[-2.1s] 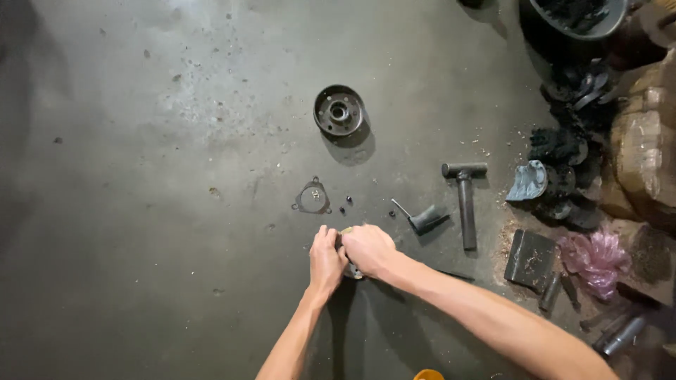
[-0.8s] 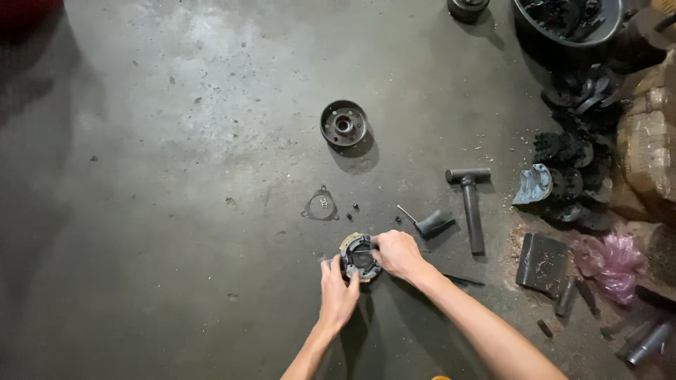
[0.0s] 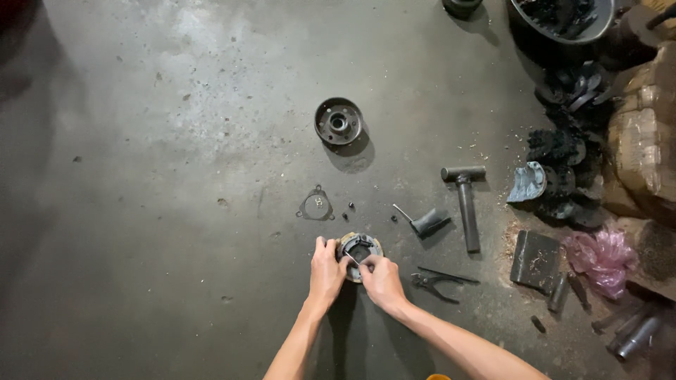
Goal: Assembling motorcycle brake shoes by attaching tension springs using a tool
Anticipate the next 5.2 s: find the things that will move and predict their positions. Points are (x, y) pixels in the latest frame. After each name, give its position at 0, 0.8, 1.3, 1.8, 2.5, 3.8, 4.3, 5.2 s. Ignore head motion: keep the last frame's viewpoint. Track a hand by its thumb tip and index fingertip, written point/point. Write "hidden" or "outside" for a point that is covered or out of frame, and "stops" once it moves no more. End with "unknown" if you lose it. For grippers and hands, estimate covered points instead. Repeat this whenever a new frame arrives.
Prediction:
round clutch shoe assembly: (359, 258) (355, 258) (353, 264) (359, 258) (365, 252) (348, 248) (352, 252) (357, 256)
thin metal spring hook: (354, 260) (351, 259) (356, 229) (362, 199) (398, 211) stops
dark circlip pliers: (433, 286) (433, 286) (433, 286) (433, 286) (433, 286) (380, 243) (394, 246) (398, 252)
left hand: (352, 261)/(340, 247) (351, 259)/(340, 248) (346, 256)/(331, 236) (345, 253)/(333, 248) (367, 262)/(350, 225) (370, 263)/(341, 226) (348, 283)/(365, 233) (360, 279)/(373, 237)
right hand: (363, 269)/(358, 269) (360, 263)/(357, 265) (342, 246)/(344, 251) (364, 204)/(368, 200) (440, 287)/(440, 276) (376, 240)/(370, 239) (392, 234)/(385, 225) (399, 239)/(389, 238)

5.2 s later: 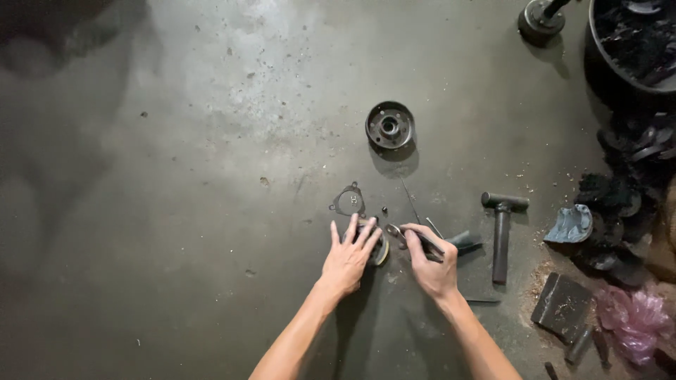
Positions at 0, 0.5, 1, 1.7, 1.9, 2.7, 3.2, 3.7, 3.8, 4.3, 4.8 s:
round clutch shoe assembly: (367, 243) (366, 241) (370, 239) (389, 236) (395, 236) (430, 235) stops
dark circlip pliers: (415, 241) (402, 244) (417, 273) (465, 280) stops
triangular metal ring plate: (350, 201) (350, 201) (350, 201) (350, 201) (350, 201) (353, 185) (344, 179) (335, 182) (340, 181) (368, 190) (354, 223)
left hand: (356, 273)/(377, 232) (375, 266)/(357, 222) (380, 265)/(355, 221) (380, 264)/(357, 227) (378, 266)/(357, 229) (336, 225)/(337, 195) (319, 177)/(313, 172) (317, 181)/(309, 173) (321, 181)/(317, 178) (344, 207)/(338, 205) (337, 218)/(328, 213)
right hand: (409, 234)/(399, 231) (393, 243)/(385, 242) (396, 252)/(421, 250) (350, 184)/(355, 172) (350, 182)/(357, 174) (354, 184)/(353, 170) (356, 220)/(357, 217) (360, 231)/(358, 228) (368, 226)/(365, 221) (381, 188)/(377, 189) (365, 221)/(365, 222)

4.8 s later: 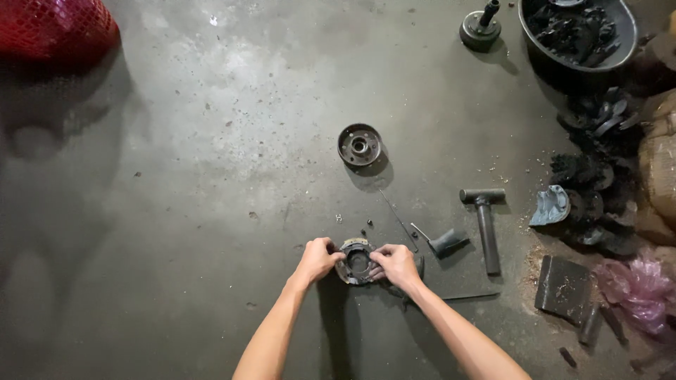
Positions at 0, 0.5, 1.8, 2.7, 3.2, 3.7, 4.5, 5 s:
dark circlip pliers: (406, 292) (406, 292) (406, 292) (371, 229) (387, 226) (389, 214) (419, 230) (384, 245)
left hand: (344, 258)/(336, 254) (338, 255)/(332, 251) (317, 227)/(318, 223) (361, 226)/(364, 227) (353, 224)/(353, 223) (381, 237)/(383, 238) (361, 216)/(360, 210) (363, 222)/(362, 218)
right hand: (370, 257)/(371, 258) (369, 261)/(376, 259) (407, 317)/(396, 304) (359, 226)/(367, 229) (385, 215)/(380, 217) (386, 199)/(382, 205) (402, 225)/(394, 224) (375, 240)/(376, 259)

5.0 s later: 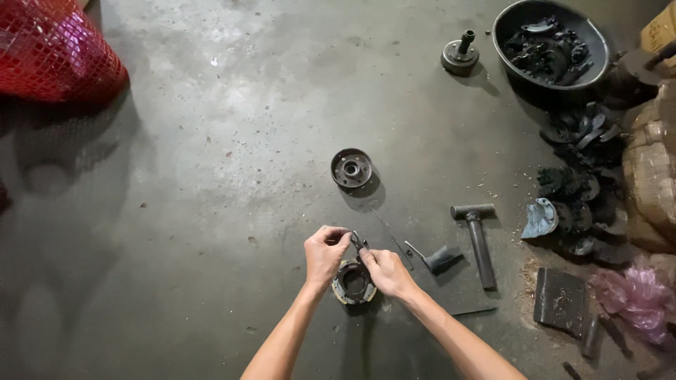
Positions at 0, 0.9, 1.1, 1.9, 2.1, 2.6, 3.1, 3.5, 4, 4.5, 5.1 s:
dark circlip pliers: (361, 249) (361, 250) (361, 250) (373, 244) (372, 245) (382, 302) (378, 303) (377, 315) (374, 309) (372, 309) (384, 313)
left hand: (349, 237)/(348, 233) (351, 242)/(350, 241) (350, 242)/(350, 242) (359, 254)/(355, 256) (360, 257)/(357, 258) (346, 296)/(342, 293) (346, 311)/(350, 291) (349, 303)/(352, 297) (349, 300)/(354, 301) (346, 302)/(354, 301) (342, 308)/(349, 291)
right hand: (363, 253)/(368, 273) (362, 252)/(371, 274) (361, 254)/(371, 276) (362, 256)/(363, 257) (359, 258)/(361, 259) (382, 307)/(384, 325) (379, 307)/(376, 305) (378, 305)/(381, 319) (372, 301)/(380, 317) (372, 302)/(373, 314) (385, 326)/(387, 339)

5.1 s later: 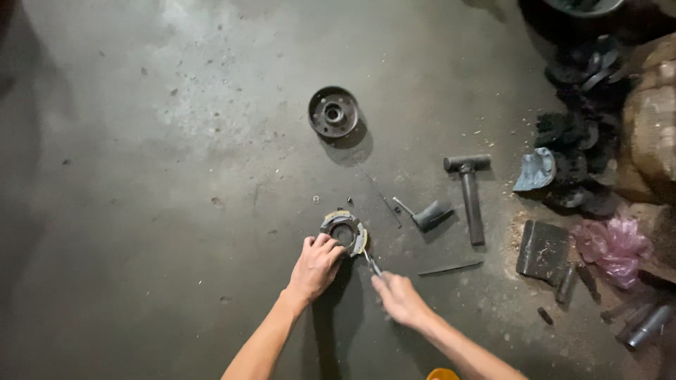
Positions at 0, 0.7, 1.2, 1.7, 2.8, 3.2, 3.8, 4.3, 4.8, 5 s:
round clutch shoe assembly: (343, 234) (344, 237) (343, 235) (343, 235) (341, 246) (339, 248) (339, 248) (340, 246) stops
dark circlip pliers: (376, 269) (364, 266) (363, 264) (363, 264) (365, 274) (364, 274) (364, 271) (365, 271) (362, 247) (358, 260)
left hand: (336, 263)/(344, 247) (341, 266)/(347, 249) (339, 261)/(348, 246) (340, 261)/(346, 249) (334, 272)/(342, 262) (335, 273)/(342, 264) (335, 272)/(343, 265) (335, 271)/(341, 265) (336, 263)/(339, 260) (331, 267)/(337, 258)
right hand: (376, 282)/(377, 294) (363, 275)/(369, 286) (362, 273)/(365, 282) (361, 273)/(365, 282) (365, 267)/(371, 272) (359, 281)/(369, 282) (363, 256)/(368, 260) (361, 254)/(368, 258) (366, 255)/(371, 257) (361, 268)/(369, 274)

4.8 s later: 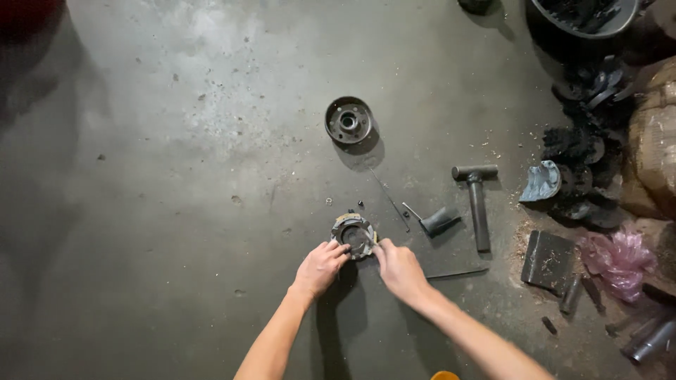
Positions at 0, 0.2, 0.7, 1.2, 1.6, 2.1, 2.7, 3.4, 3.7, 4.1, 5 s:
dark circlip pliers: (373, 243) (369, 257) (396, 262) (379, 216) (370, 200) (365, 207) (367, 210) (405, 239) (391, 262) (370, 263) (374, 267)
small silver circlip: (328, 199) (328, 199) (328, 199) (346, 193) (359, 187) hidden hidden hidden hidden hidden hidden
left hand: (346, 257)/(349, 255) (341, 262)/(347, 253) (329, 205)/(323, 200) (334, 194)/(331, 187) (357, 192)/(356, 185) (359, 199)/(360, 197) (359, 202)/(358, 203) (368, 255)/(345, 211) (345, 270)/(356, 218) (353, 255)/(353, 206) (326, 235)/(324, 215)
right hand: (377, 250)/(382, 253) (371, 264)/(379, 271) (388, 266)/(386, 261) (379, 229)/(374, 244) (372, 208)/(373, 230) (367, 215)/(369, 235) (369, 214)/(370, 240) (400, 252)/(404, 261) (392, 271)/(405, 286) (372, 274)/(382, 288) (369, 276)/(373, 289)

